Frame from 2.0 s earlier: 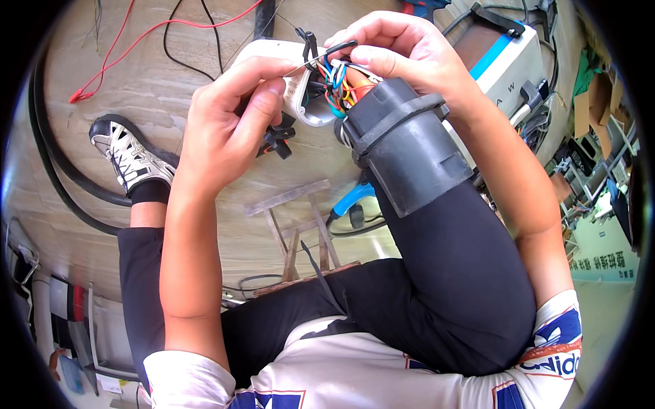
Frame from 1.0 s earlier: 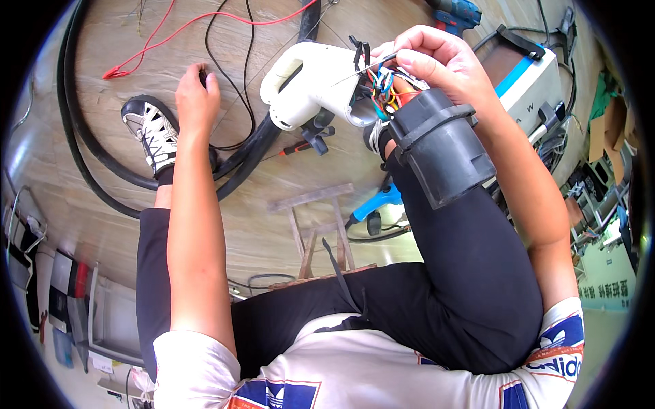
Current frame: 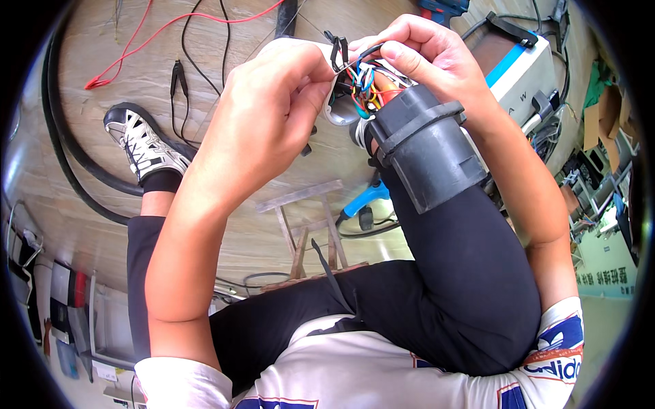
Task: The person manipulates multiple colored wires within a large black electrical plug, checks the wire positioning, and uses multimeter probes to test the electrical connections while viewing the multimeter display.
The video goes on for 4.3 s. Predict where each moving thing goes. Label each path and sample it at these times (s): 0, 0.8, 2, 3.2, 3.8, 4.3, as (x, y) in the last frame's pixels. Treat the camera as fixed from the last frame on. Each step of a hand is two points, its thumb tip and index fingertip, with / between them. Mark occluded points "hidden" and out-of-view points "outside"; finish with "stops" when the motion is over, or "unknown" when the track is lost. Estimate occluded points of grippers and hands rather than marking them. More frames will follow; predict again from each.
left hand: (321, 84)/(319, 76) (308, 81)/(313, 74) (305, 91)/(311, 79) (310, 84)/(322, 70) stops
right hand: (384, 46)/(371, 51) (380, 51)/(361, 50) (372, 49)/(358, 54) (380, 54)/(364, 51) (385, 45)/(363, 51) (376, 49)/(357, 55)

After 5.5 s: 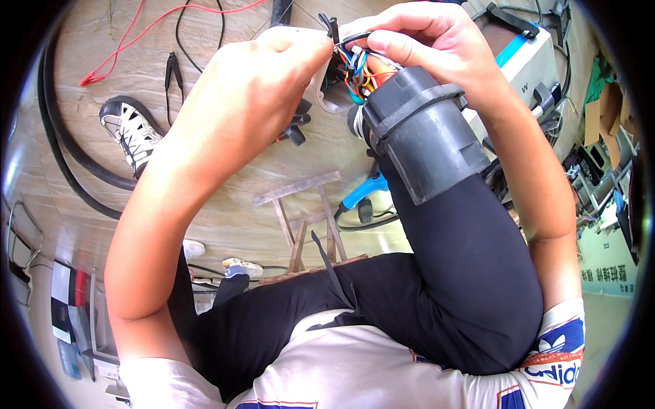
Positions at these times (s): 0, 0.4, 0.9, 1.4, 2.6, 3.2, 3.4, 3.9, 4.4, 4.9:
black plug head with colored wires: (424, 133) (425, 134) (428, 127) (439, 124) (443, 125) (442, 124) (442, 124) (440, 120) (425, 128) (430, 127)
white charging gun handle: (320, 77) (325, 82) (301, 54) (284, 66) (289, 65) (289, 65) (288, 65) (283, 67) (277, 67) (281, 62)
red alligator clip test lead: (89, 79) (89, 79) (89, 79) (94, 75) (95, 48) (96, 41) (95, 41) (92, 53) stops
black alligator clip test lead: (173, 67) (173, 67) (173, 67) (173, 67) (173, 67) (173, 67) (173, 67) (173, 67) (170, 70) (285, 98)
thin metal pin: hidden hidden hidden (361, 49) (366, 52) (353, 56) (352, 57) (359, 48) (340, 50) (342, 50)
left hand: (294, 75)/(320, 53) (301, 78)/(317, 61) (297, 67)/(283, 54) (99, 63)/(107, 74) (104, 56)/(96, 57) (98, 52)/(93, 51) (99, 52)/(92, 51) (178, 93)/(154, 95) (189, 77)/(165, 75) (298, 130)/(284, 109)
right hand: (376, 46)/(351, 36) (372, 43)/(351, 36) (368, 42)/(363, 43) (392, 42)/(384, 49) (397, 44)/(390, 51) (398, 42)/(390, 51) (398, 43)/(389, 51) (391, 39)/(385, 50) (380, 38)/(367, 45) (387, 34)/(371, 41)

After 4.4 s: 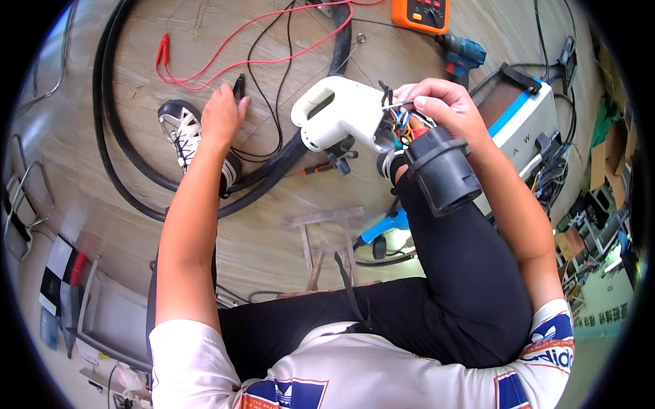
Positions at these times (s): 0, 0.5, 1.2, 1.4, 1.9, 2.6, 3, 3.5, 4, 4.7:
black plug head with colored wires: (442, 169) (446, 168) (437, 170) (437, 171) (425, 173) (413, 173) (419, 163) (429, 161) (429, 163) (439, 164)
white charging gun handle: (343, 110) (346, 107) (353, 100) (356, 103) (360, 104) (359, 107) (350, 106) (352, 102) (359, 103) (344, 106)
black alligator clip test lead: (238, 88) (350, 135) (354, 121) (361, 108) (367, 104) (365, 104) (349, 107) (339, 107) (342, 104) (296, 83)
thin metal pin: (389, 106) (390, 106) (376, 110) (383, 107) hidden hidden hidden hidden hidden hidden
left hand: (248, 98)/(227, 90) (349, 161)/(340, 143) (357, 152)/(344, 116) (332, 72)/(336, 60) (384, 30)/(416, 15) (348, 48)/(360, 35) (295, 144)/(313, 90) (331, 124)/(334, 96) (329, 119)/(339, 88) (284, 102)/(283, 78)
right hand: (418, 101)/(408, 105) (423, 99)/(412, 102) (415, 99)/(402, 102) (414, 101)/(403, 105) (403, 103)/(395, 107) (395, 106)/(388, 108) (399, 94)/(390, 99) (403, 91)/(395, 95) (404, 96)/(395, 99) (414, 96)/(409, 100)

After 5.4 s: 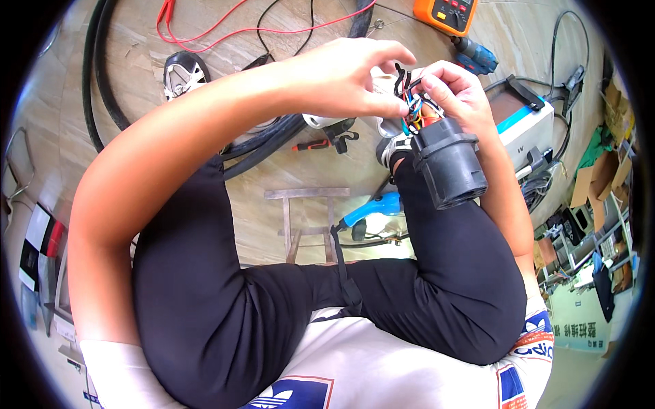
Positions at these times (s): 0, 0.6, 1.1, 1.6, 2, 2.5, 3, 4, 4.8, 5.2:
black plug head with colored wires: (447, 162) (441, 170) (439, 176) (441, 168) (440, 162) (438, 165) (443, 163) (437, 163) (445, 175) (436, 187)
white charging gun handle: (353, 115) (372, 107) (389, 100) (354, 67) (357, 78) (360, 91) (348, 90) (356, 105) (395, 131) (388, 104)
left hand: (397, 102)/(405, 65) (397, 110)/(393, 95) (389, 112)/(402, 79) (389, 103)/(380, 97) (395, 92)/(395, 81) (329, 93)/(327, 86) (228, 59)/(227, 57) (410, 82)/(400, 85) (400, 115)/(395, 107) (388, 124)/(385, 120)
right hand: (425, 78)/(417, 85) (455, 181)/(430, 118) (442, 175)/(409, 145) (425, 98)/(416, 90) (424, 90)/(418, 92) (431, 94)/(422, 96) (430, 88)/(424, 92) (433, 75)/(420, 82) (445, 183)/(426, 137) (430, 194)/(412, 160)

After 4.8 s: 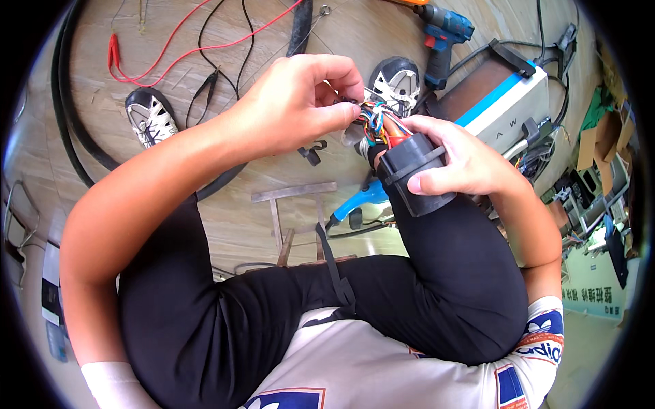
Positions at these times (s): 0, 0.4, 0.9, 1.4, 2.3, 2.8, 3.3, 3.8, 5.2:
black plug head with colored wires: (416, 172) (404, 189) (378, 211) (376, 220) (365, 335) (286, 369) (292, 384) (297, 393) (414, 341)
white charging gun handle: (351, 131) (335, 105) (307, 107) (312, 137) (303, 183) (268, 205) (284, 219) (296, 224) (310, 174)
left hand: (351, 113)/(345, 105) (338, 127)/(337, 122) (306, 182)/(313, 171) (306, 150)/(339, 107) (298, 201)/(333, 158) (268, 202)/(286, 178) (271, 217)/(288, 185) (278, 227)/(307, 187) (305, 195)/(310, 129)
right hand: (412, 185)/(392, 128) (391, 204)/(377, 159) (375, 240)/(372, 190) (372, 251)/(369, 195) (347, 326)/(360, 272) (259, 346)/(268, 294) (261, 357)/(272, 318) (270, 366)/(282, 336) (355, 309)/(398, 245)

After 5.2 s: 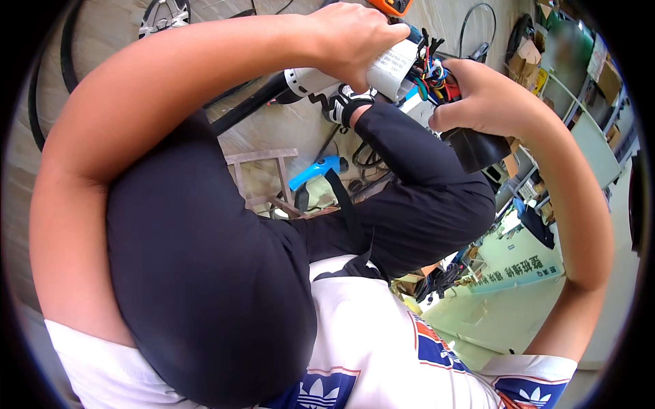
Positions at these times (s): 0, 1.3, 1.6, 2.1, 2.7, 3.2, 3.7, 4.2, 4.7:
black plug head with colored wires: (475, 138) (437, 212) (430, 215) (436, 207) (462, 201) (459, 206) (455, 205) (455, 202) (452, 210)
white charging gun handle: (377, 63) (377, 117) (373, 113) (367, 100) (355, 69) (342, 38) (373, 76) (405, 121) (398, 112)
left hand: (366, 80)/(388, 37) (344, 124)/(384, 99) (339, 121)/(382, 96) (337, 110)/(392, 72) (401, 108)/(414, 95) (399, 118)/(405, 105) (392, 117)/(391, 107) (402, 103)/(399, 91) (401, 103)/(385, 93)
right hand: (439, 123)/(442, 93) (420, 195)/(401, 173) (424, 197)/(399, 175) (446, 176)/(397, 166) (477, 162)/(419, 156) (471, 169)/(417, 160) (462, 165)/(414, 163) (458, 159)/(405, 158) (457, 160)/(386, 160)

